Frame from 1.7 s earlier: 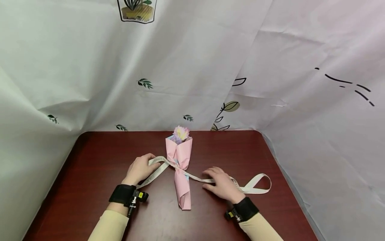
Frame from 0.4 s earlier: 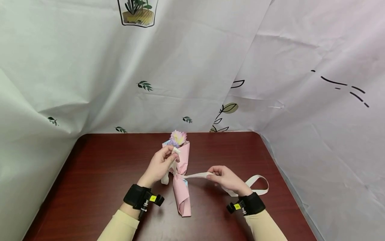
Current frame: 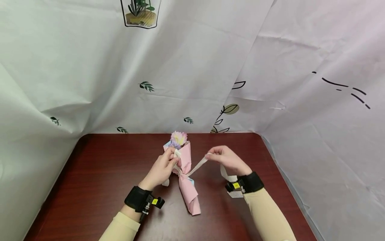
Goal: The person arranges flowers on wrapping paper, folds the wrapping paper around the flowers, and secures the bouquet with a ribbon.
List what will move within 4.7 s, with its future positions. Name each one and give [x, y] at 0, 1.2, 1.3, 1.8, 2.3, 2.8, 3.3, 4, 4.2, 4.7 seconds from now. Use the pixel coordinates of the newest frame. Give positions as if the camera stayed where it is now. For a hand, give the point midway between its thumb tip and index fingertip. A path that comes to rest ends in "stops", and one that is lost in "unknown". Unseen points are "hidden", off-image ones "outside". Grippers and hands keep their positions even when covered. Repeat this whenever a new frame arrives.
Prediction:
cream ribbon: [185, 175] [179, 166] [179, 166] [180, 167] [178, 165] [179, 164] [178, 169] [175, 173] [177, 172] [176, 175]
left hand: [179, 159] [184, 165] [184, 165] [180, 164] [161, 164] [161, 165] [157, 166] [172, 194] [185, 207] [175, 178]
right hand: [208, 160] [180, 160] [181, 160] [184, 163] [186, 163] [186, 162] [189, 161] [187, 153] [186, 151] [184, 152]

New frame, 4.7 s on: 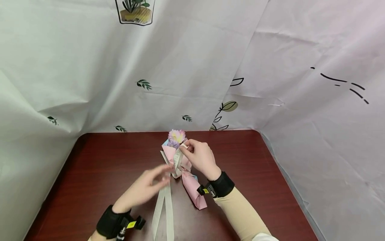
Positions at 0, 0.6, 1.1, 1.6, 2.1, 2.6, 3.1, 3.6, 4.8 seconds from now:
cream ribbon: [174, 173] [170, 172] [170, 172] [171, 172] [172, 174] [185, 170] [184, 170] [182, 174] [180, 170]
left hand: [173, 176] [177, 155] [175, 157] [178, 156] [176, 155] [176, 155] [177, 156] [179, 158] [180, 160]
right hand: [182, 150] [180, 154] [169, 207] [169, 212] [171, 208] [219, 171] [220, 151] [192, 172] [188, 172]

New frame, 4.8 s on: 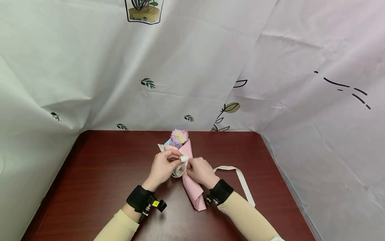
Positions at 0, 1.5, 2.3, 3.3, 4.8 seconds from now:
left hand: [182, 159] [183, 166] [184, 170] [183, 162] [172, 159]
right hand: [189, 172] [190, 169] [186, 172] [191, 170] [204, 162]

